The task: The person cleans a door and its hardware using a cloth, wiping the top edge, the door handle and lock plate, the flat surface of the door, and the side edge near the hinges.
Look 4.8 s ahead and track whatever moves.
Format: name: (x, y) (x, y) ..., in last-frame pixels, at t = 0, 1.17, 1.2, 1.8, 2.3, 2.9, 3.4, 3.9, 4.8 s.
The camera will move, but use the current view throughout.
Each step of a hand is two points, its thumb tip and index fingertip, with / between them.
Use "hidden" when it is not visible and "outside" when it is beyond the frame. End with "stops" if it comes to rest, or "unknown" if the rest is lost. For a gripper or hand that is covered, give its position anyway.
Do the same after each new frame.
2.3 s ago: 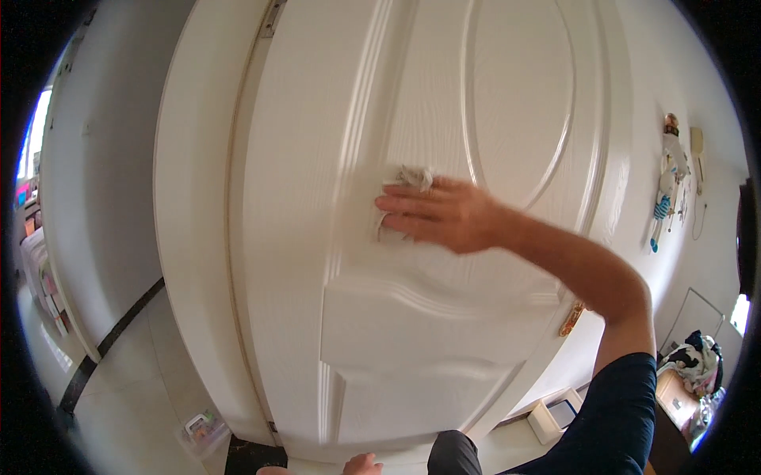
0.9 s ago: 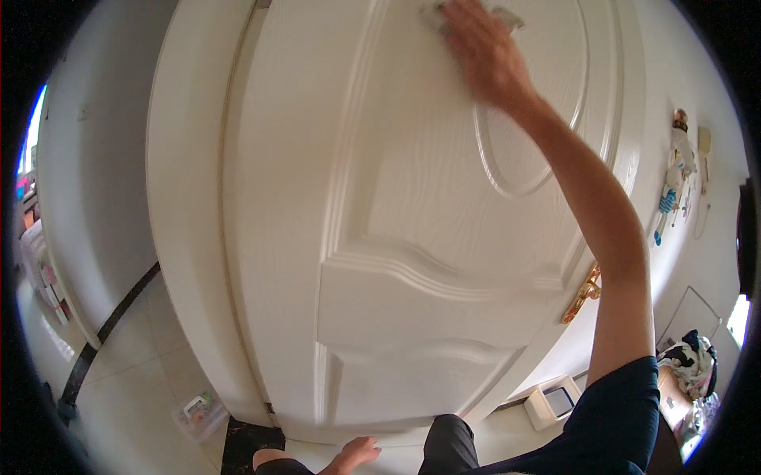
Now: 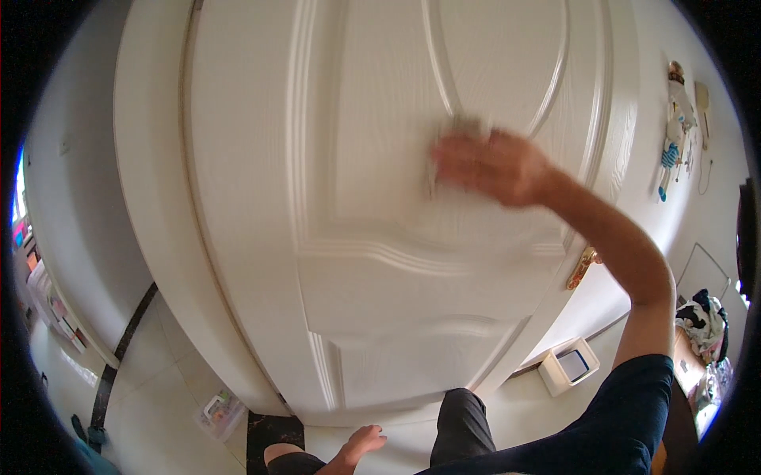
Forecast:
grey-white cleaning cloth: (457, 148) (593, 74) (598, 75) (577, 61) (557, 40) (543, 3) outside (274, 159) (229, 51)
left hand: (385, 436)/(379, 431) (375, 449)/(368, 444) (376, 449)/(369, 445) (380, 450)/(373, 447) (385, 450)/(377, 447) (391, 444)/(384, 439) (391, 440)/(386, 437) (391, 438)/(386, 437) (400, 432)/(395, 430)
right hand: (465, 174)/(443, 168) (565, 120)/(575, 82) (573, 91)/(588, 56) (535, 69)/(574, 33) (506, 43)/(544, 1) (479, 4)/outside (387, 39)/outside (307, 243)/(250, 175) (214, 127)/(199, 63)

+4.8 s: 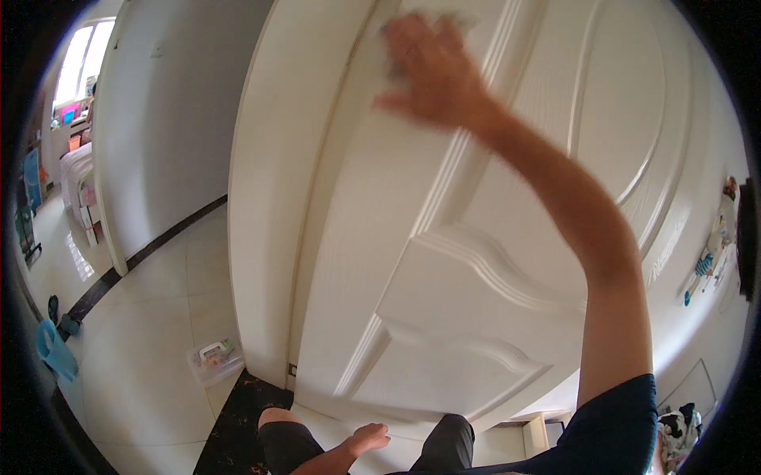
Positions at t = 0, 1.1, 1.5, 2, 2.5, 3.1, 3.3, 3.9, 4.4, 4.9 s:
grey-white cleaning cloth: (419, 45) (469, 165) (468, 145) (493, 172) (495, 178) (484, 189) (502, 184) (500, 187) (484, 205) (509, 124)
left hand: (388, 438)/(383, 435) (366, 443)/(361, 441) (355, 442)/(350, 440) (475, 271)/(485, 236) (484, 228)/(494, 201) (487, 217)/(485, 191) (474, 201)/(488, 182) (466, 178)/(490, 169) (454, 171)/(475, 153) (403, 245)/(411, 221)
right hand: (377, 100)/(388, 40) (459, 212)/(457, 161) (450, 182)/(459, 130) (495, 184)/(483, 163) (513, 199)/(509, 182) (485, 259)/(484, 236) (509, 223)/(519, 188) (502, 207)/(515, 173) (461, 236)/(467, 195) (477, 162)/(495, 112)

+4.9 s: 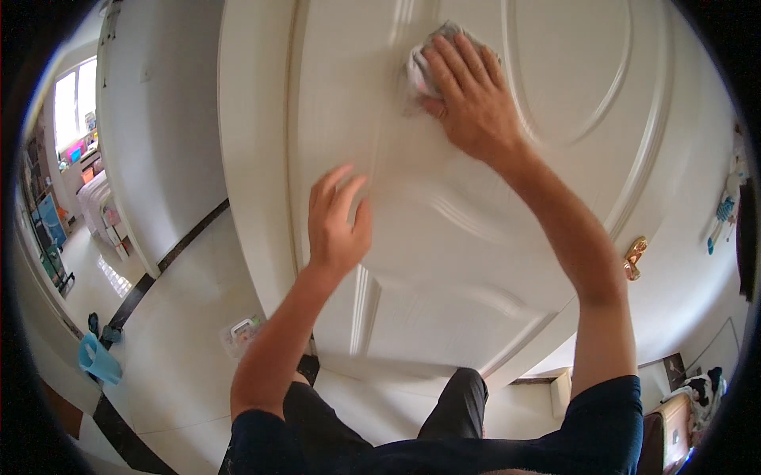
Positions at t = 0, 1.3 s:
grey-white cleaning cloth: (442, 69) (372, 63)
left hand: (362, 201)/(362, 179) (304, 391)/(302, 388)
right hand: (421, 112)/(423, 61) (385, 113)/(349, 51)

